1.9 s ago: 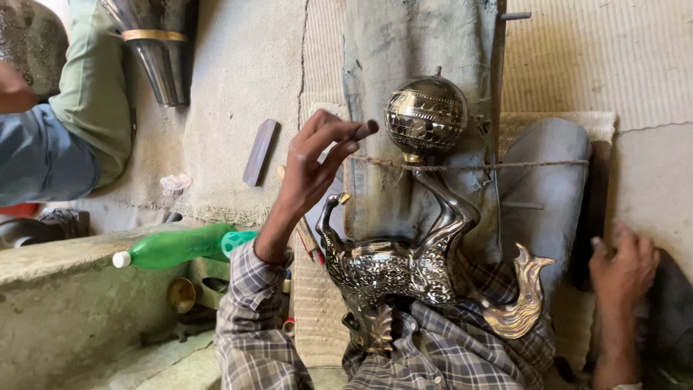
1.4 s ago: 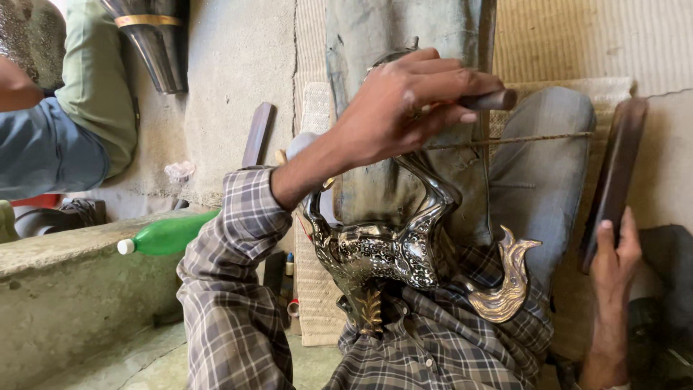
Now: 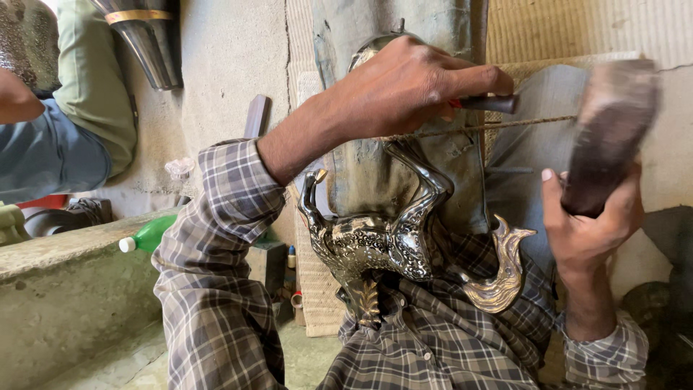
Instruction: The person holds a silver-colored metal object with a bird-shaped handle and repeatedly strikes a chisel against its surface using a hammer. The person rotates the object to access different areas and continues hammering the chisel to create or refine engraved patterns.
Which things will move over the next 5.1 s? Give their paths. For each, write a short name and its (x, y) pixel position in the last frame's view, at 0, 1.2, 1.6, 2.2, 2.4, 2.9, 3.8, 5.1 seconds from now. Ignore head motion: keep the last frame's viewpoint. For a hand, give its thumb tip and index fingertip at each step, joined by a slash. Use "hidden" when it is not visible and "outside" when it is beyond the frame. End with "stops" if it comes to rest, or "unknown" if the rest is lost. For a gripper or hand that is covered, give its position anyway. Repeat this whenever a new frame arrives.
dark wooden mallet bar: (606, 139) (591, 121) (556, 125) (601, 118) (582, 117) (614, 139) (624, 168) (540, 115)
metal chisel with red band: (472, 103) (475, 103) (476, 103) (479, 101) (482, 89) (486, 89) (456, 97) (456, 105)
left hand: (460, 108)/(507, 81) (461, 106)/(511, 81) (459, 114)/(509, 79) (465, 100)/(515, 77) (464, 92)/(512, 62) (475, 85)/(522, 64) (441, 108)/(482, 76) (448, 118)/(489, 81)
right hand: (550, 182)/(625, 158) (548, 172)/(612, 136) (548, 172)/(604, 138) (555, 170)/(623, 123) (552, 176)/(617, 133) (543, 172)/(658, 121) (553, 196)/(630, 173) (551, 158)/(572, 138)

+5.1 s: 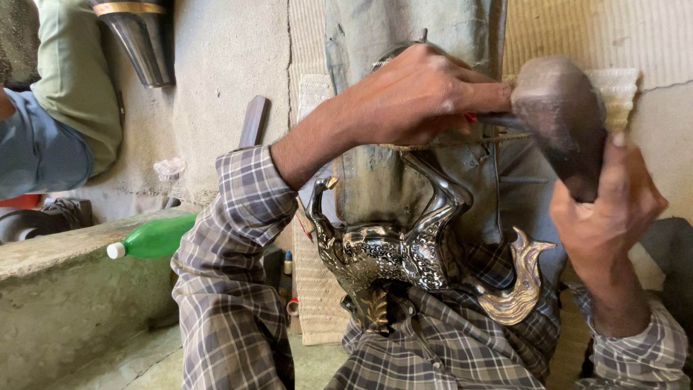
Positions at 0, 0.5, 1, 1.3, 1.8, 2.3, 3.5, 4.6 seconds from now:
dark wooden mallet bar: (565, 130) (640, 130) (571, 127) (635, 176) (640, 158) (664, 203) (640, 149) (644, 177)
metal chisel with red band: (487, 118) (491, 120) (489, 116) (502, 105) (480, 89) (474, 123) (473, 123) (482, 107)
left hand: (476, 130)/(526, 95) (473, 129)/(527, 96) (476, 124)/(532, 90) (486, 117)/(537, 80) (465, 106)/(504, 64) (460, 130)/(502, 103) (460, 125)/(502, 105) (463, 117)/(514, 78)
right hand: (570, 172)/(605, 155) (568, 174)/(645, 134) (575, 163)/(617, 141) (578, 174)/(669, 143) (559, 187)/(651, 159) (593, 204)/(668, 186) (593, 164)/(611, 137) (594, 166)/(667, 136)

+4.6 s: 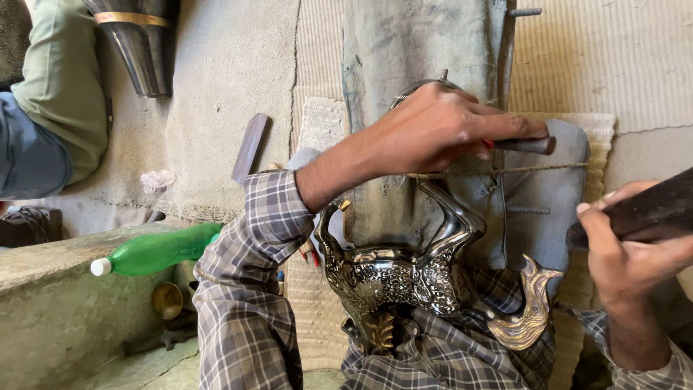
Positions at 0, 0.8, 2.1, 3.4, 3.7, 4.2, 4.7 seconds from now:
dark wooden mallet bar: (645, 213) (654, 192) (588, 172) (567, 159) (584, 160) (603, 175) (604, 168)
metal chisel with red band: (509, 144) (487, 151) (481, 155) (479, 144) (476, 132) (487, 135) (489, 147)
left hand: (488, 151)/(542, 121) (471, 153)/(504, 136) (467, 159)/(507, 143) (475, 148)/(508, 126) (473, 133)/(495, 119) (478, 147)/(498, 117) (478, 147)/(500, 131)
right hand: (597, 201)/(668, 179) (599, 205)/(672, 185) (599, 210)/(636, 178) (598, 198)/(620, 173) (579, 204)/(625, 165) (566, 228)/(622, 201) (635, 224)/outside

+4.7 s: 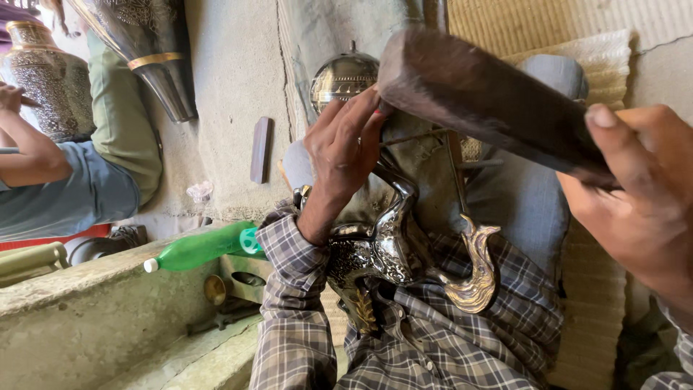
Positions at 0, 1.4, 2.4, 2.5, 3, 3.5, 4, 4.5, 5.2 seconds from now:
dark wooden mallet bar: (500, 106) (466, 112) (455, 87) (449, 95) (473, 67) (420, 114) (409, 86) (406, 105) (414, 103)
metal chisel with red band: (382, 109) hidden hidden hidden (332, 99) hidden hidden hidden hidden
left hand: (382, 111)/(373, 92) (389, 123)/(380, 112) (372, 110)/(382, 102) (372, 108)/(383, 101) (358, 102)/(337, 84) (377, 128)/(361, 101) (367, 119)/(356, 111) (371, 113)/(363, 99) (365, 111)/(366, 105)
right hand: (570, 162)/(594, 116) (542, 117)/(552, 95) (535, 111)/(528, 63) (540, 110)/(507, 69) (524, 110)/(533, 52) (514, 99)/(462, 91) (496, 104)/(468, 68) (500, 101)/(447, 82) (505, 93)/(433, 74)

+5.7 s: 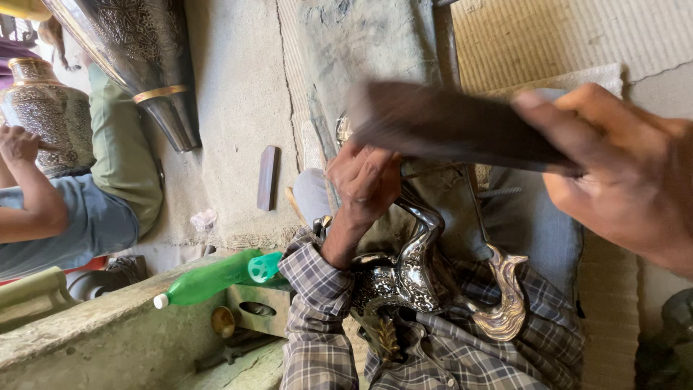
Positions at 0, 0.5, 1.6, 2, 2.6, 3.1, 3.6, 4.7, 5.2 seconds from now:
dark wooden mallet bar: (468, 128) (487, 106) (439, 157) (428, 155) (431, 151) (447, 115) (440, 137) (399, 129) (397, 135)
metal chisel with red band: hidden (342, 139) hidden hidden hidden (387, 144) hidden hidden hidden
left hand: (390, 148)/(397, 139) (369, 143)/(346, 125) (385, 158)/(379, 151) (384, 160)/(372, 153) (382, 152)/(381, 148) (388, 146)/(380, 138) (385, 149)/(383, 140) (373, 155)/(363, 142) (372, 151)/(356, 139)
right hand: (543, 153)/(529, 100) (536, 153)/(546, 86) (531, 171)/(484, 152) (520, 152)/(437, 147) (515, 145)/(435, 139) (514, 145)/(488, 87) (540, 125)/(448, 117) (492, 126)/(401, 106) (501, 129)/(393, 111)

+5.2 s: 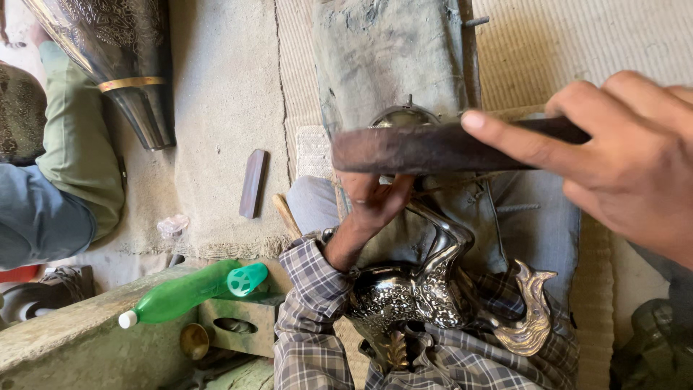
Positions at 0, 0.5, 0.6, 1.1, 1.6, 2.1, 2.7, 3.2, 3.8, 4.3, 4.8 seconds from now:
dark wooden mallet bar: (461, 147) (466, 114) (465, 138) (483, 106) (478, 138) (610, 183) (472, 143) (426, 135) (440, 118) (460, 133) (476, 97)
metal chisel with red band: hidden (408, 151) (409, 150) (415, 148) (393, 142) (369, 136) hidden hidden (400, 158) (405, 153) (410, 149)
left hand: (409, 162)/(402, 149) (419, 155)/(406, 143) (418, 155)/(409, 142) (413, 156)/(411, 143) (415, 160)/(414, 149) (389, 147)/(365, 114) (397, 168)/(381, 147) (400, 178)/(391, 155) (400, 168)/(397, 149) (405, 161)/(400, 147) (405, 160)/(408, 152)
right hand: (566, 148)/(473, 122) (556, 149)/(490, 92) (563, 143)/(484, 109) (546, 147)/(501, 90) (557, 161)/(498, 106) (552, 195)/(598, 180) (547, 159)/(494, 118) (524, 146)/(428, 123) (516, 146)/(461, 77) (553, 126)/(466, 90) (557, 118)/(489, 74)

